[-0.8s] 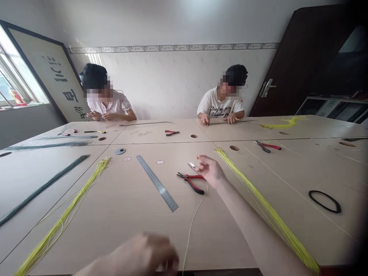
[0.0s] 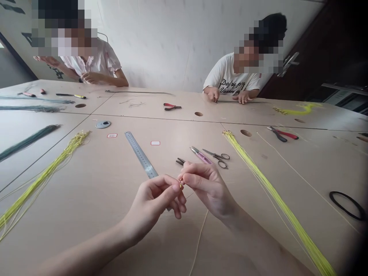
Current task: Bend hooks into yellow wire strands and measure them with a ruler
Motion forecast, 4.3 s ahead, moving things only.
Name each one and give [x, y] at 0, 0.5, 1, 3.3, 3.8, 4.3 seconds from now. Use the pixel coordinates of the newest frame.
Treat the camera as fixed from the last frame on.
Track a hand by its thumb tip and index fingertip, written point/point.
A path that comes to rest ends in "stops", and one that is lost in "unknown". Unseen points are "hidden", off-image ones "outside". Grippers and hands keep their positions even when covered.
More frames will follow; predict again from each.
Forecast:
single yellow strand with hook: [204, 222] [203, 227] [206, 228] [205, 227] [206, 233] [204, 243]
left hand: [180, 184]/[183, 194] [179, 185]/[177, 196] [175, 180]/[172, 192] [172, 169]/[170, 177] stops
right hand: [183, 176]/[179, 186] [183, 171]/[177, 174] [173, 176]/[174, 183] unknown

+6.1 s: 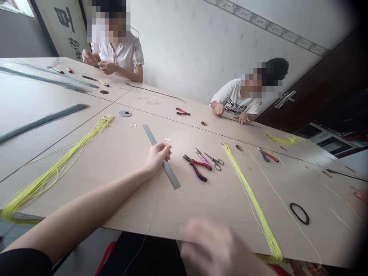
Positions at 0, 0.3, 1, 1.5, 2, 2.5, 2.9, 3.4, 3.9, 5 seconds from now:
single yellow strand with hook: [149, 227] [153, 213] [159, 202] [162, 193] [169, 188] [169, 188] [167, 188] [166, 188] [166, 188] [169, 193]
red and black flat-nose pliers: [196, 166] [193, 164] [221, 166] [194, 173] [192, 165] stops
left hand: [171, 144]/[171, 150] [173, 146]/[173, 152] [176, 148]/[174, 154] [181, 156]/[178, 163] [182, 157]/[180, 163] [181, 158]/[180, 164] [181, 158]/[180, 165] [181, 158]/[179, 165] [181, 159]/[179, 165] [178, 163]/[175, 169]
right hand: [188, 242]/[176, 238] [192, 169]/[195, 159] [227, 157]/[199, 165] [191, 174]/[189, 167] [191, 170]/[186, 161] [191, 168]/[186, 160] [191, 169]/[186, 163] [191, 169]/[188, 168] [191, 170]/[189, 170] [191, 173]/[191, 173]

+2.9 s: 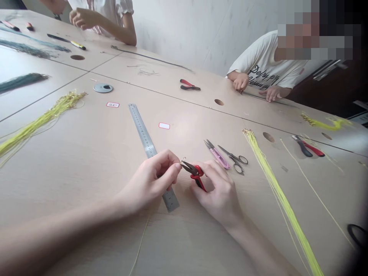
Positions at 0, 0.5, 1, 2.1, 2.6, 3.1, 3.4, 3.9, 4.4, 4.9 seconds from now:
single yellow strand with hook: [145, 228] [145, 228] [145, 227] [147, 243] [151, 240] [152, 238] [152, 238] [153, 248] stops
red and black flat-nose pliers: [196, 174] [197, 174] [197, 175] [197, 173] [195, 177] [204, 163] [197, 165] [198, 169] stops
left hand: [179, 164]/[176, 176] [179, 164]/[174, 176] [178, 164]/[174, 176] [171, 174]/[164, 189] [180, 166]/[175, 178] [180, 164]/[178, 173] [182, 165]/[180, 174] [188, 178]/[183, 189] [190, 182]/[185, 194] [189, 185]/[185, 198]
right hand: [195, 177]/[188, 169] [196, 177]/[190, 175] [196, 178]/[192, 179] [195, 184]/[195, 186] [194, 186]/[190, 183] [200, 169]/[199, 162] [194, 171]/[194, 161] [195, 181]/[192, 180] [196, 180]/[192, 186] [196, 183]/[192, 191]

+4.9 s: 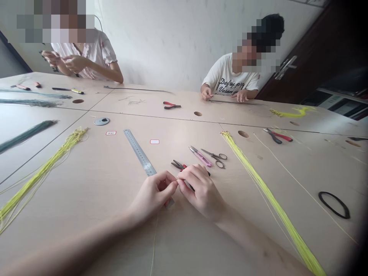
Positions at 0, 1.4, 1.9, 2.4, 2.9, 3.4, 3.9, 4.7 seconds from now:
single yellow strand with hook: [155, 232] [144, 235] [146, 238] [140, 250] [147, 245] [152, 215] [153, 212] [152, 212]
steel ruler: [147, 165] [147, 165] [182, 176] [252, 199] [258, 155] [222, 154] [208, 163] [203, 168]
left hand: [177, 182]/[176, 192] [148, 146]/[149, 154] [147, 146]/[149, 153] [161, 163]/[160, 172] [168, 172]/[167, 182] [168, 173]/[166, 184] [171, 176]/[169, 187] [169, 180]/[168, 189]

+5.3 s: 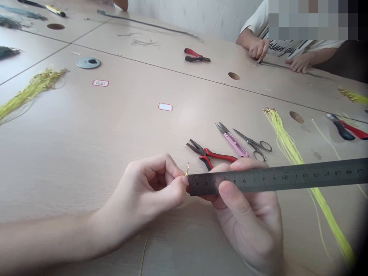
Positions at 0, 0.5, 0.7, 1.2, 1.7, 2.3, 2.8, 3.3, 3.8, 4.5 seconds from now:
steel ruler: [279, 178] [276, 175] [275, 175] [274, 175] [275, 173] [275, 173] [272, 173] stops

